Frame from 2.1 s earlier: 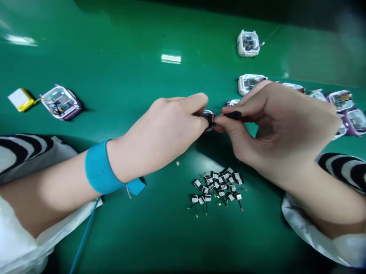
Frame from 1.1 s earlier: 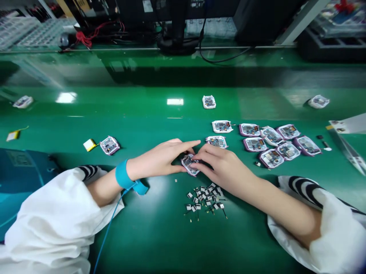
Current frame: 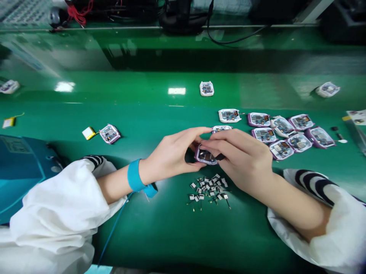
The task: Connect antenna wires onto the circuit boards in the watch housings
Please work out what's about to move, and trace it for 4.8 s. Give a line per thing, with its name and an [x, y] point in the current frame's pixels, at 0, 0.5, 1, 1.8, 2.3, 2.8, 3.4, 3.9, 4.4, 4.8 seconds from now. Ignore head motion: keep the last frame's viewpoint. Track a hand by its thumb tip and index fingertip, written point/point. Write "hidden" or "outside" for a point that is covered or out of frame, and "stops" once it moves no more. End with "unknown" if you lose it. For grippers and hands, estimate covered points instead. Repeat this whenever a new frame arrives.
purple watch housing: [206, 155] [205, 148] [206, 151] [168, 88] [163, 92] stops
white watch housing: [206, 89] [206, 89] [206, 89] [198, 91] [194, 92] [204, 149] [203, 152] [204, 145] stops
black plastic pry stick: [220, 157] [230, 147] [226, 156] hidden hidden hidden hidden hidden hidden hidden
left hand: [204, 162]/[213, 132] [205, 161]/[206, 129] [207, 164]/[206, 133] [170, 99]/[168, 78] [218, 174]/[216, 177] [206, 159]/[209, 157] [201, 157]/[205, 155] [201, 152]/[202, 152] [202, 153]/[205, 152] [203, 152]/[205, 152]

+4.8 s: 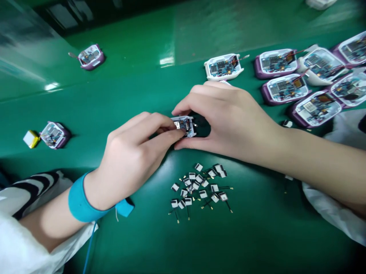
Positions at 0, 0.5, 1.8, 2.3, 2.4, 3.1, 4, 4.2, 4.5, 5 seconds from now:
white watch housing: [183, 126] [185, 127] [185, 128] [184, 128] [185, 128] [185, 128] [179, 131] [178, 133] stops
black plastic pry stick: hidden hidden hidden hidden hidden hidden [225, 122] [213, 130] [206, 134] [213, 129]
left hand: [178, 140]/[183, 138] [178, 140]/[183, 138] [181, 139]/[181, 137] [181, 135]/[180, 137] [181, 136]/[180, 137] [181, 136]/[179, 138] [174, 136]/[180, 138] [172, 136]/[177, 139] stops
right hand: [176, 142]/[175, 117] [176, 139]/[177, 117] [176, 146]/[177, 115] [177, 145]/[178, 116] [177, 145]/[178, 117] [176, 143]/[178, 116] [211, 132]/[210, 121] [197, 140]/[202, 134] [194, 137]/[197, 139] [199, 135]/[205, 133]

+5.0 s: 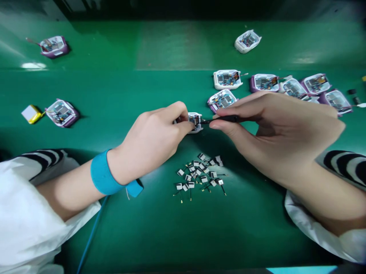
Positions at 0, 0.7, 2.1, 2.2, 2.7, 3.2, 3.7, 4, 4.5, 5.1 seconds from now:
white watch housing: [194, 123] [194, 123] [186, 143] [188, 141] [193, 139] [200, 142] [200, 140] [199, 139] [198, 141] [178, 55]
black plastic pry stick: [226, 119] [220, 123] [229, 112] [224, 133] hidden hidden hidden hidden hidden hidden
left hand: [185, 126]/[187, 130] [184, 127]/[183, 133] [167, 134]/[191, 92] [170, 141]/[189, 87] [188, 152]/[202, 103] [193, 156]/[204, 104] [195, 156]/[196, 108] [198, 156]/[194, 117] [198, 160]/[193, 119] [179, 80]/[162, 37]
right hand: [214, 123]/[220, 121] [208, 124]/[212, 124] [222, 115]/[218, 122] [200, 131]/[196, 130] [207, 132]/[200, 135] [215, 127]/[198, 127] [202, 122]/[201, 126] [199, 124]/[203, 128] [201, 131]/[206, 134] [201, 53]/[180, 38]

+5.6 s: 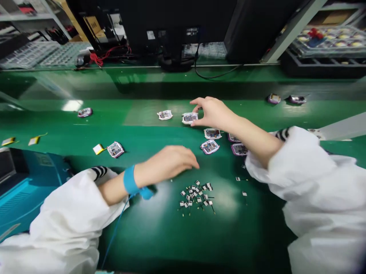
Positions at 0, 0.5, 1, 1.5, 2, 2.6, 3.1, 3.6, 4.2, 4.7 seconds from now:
white watch housing: [190, 118] [191, 157] [188, 159] [194, 161] [198, 161] stops
small antenna with black wire: hidden [199, 173] [179, 155] [193, 163] [196, 162] stops
left hand: [190, 159]/[197, 161] [192, 177]/[199, 175] [177, 160]/[182, 157] [192, 166]/[191, 169] [192, 165]/[194, 166] [193, 166]/[194, 165] [194, 164]/[193, 165] stops
right hand: [192, 126]/[190, 106] [193, 163]/[192, 146] [187, 169]/[177, 143] [192, 171]/[190, 149] [192, 172]/[191, 151] [193, 170]/[192, 152] [192, 171]/[192, 152] [192, 171]/[193, 152] [192, 172]/[193, 152] [216, 158]/[208, 157]

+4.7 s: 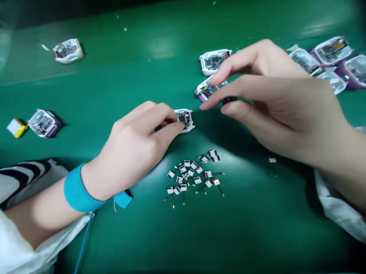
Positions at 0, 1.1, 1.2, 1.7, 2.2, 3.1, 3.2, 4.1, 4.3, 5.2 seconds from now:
white watch housing: [184, 120] [181, 122] [181, 122] [180, 122] [189, 142] [195, 137] [197, 141] [201, 131] [179, 121] hidden
black plastic pry stick: [229, 100] [200, 124] [200, 121] [199, 125] [227, 106] hidden hidden hidden [268, 82] hidden
small antenna with black wire: [184, 123] [182, 124] [182, 123] [181, 123] hidden hidden hidden hidden hidden [198, 123]
left hand: [182, 127]/[180, 128] [176, 129]/[173, 133] [175, 130]/[175, 133] [172, 129]/[174, 133] [165, 140]/[195, 88] [186, 151]/[207, 86] [186, 154]/[210, 89] [192, 151]/[197, 80] [173, 130]/[188, 83] [192, 128]/[195, 125]
right hand: [224, 100]/[205, 106] [198, 120]/[194, 127] [198, 120]/[194, 126] [193, 122]/[189, 128] [208, 116]/[209, 117] [208, 133]/[201, 132] [203, 138]/[199, 134] [227, 114]/[200, 116] [222, 94]/[211, 102] unknown

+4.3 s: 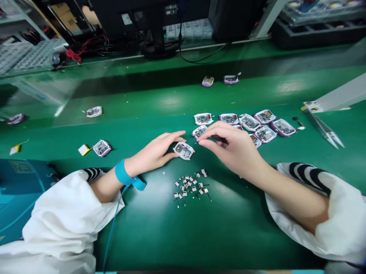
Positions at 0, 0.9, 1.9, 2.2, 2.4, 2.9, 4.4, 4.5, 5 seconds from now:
white watch housing: [184, 150] hidden [180, 151] [176, 149] [180, 151] [180, 153] stops
black plastic pry stick: [218, 139] [212, 145] [209, 140] [181, 139] hidden hidden hidden hidden hidden
small antenna with black wire: hidden [192, 152] [175, 152] [171, 152] [177, 153] [181, 154] [184, 154] stops
left hand: [181, 155]/[189, 133] [190, 154]/[191, 153] [179, 154]/[182, 151] [167, 156]/[172, 155] [175, 156]/[176, 156] [178, 160]/[179, 158] [181, 157]/[180, 156] stops
right hand: [202, 141]/[199, 143] [192, 151]/[196, 156] [191, 152]/[188, 145] [181, 155]/[164, 135] [178, 161]/[170, 133] [186, 154]/[179, 145] [184, 160]/[182, 147] stops

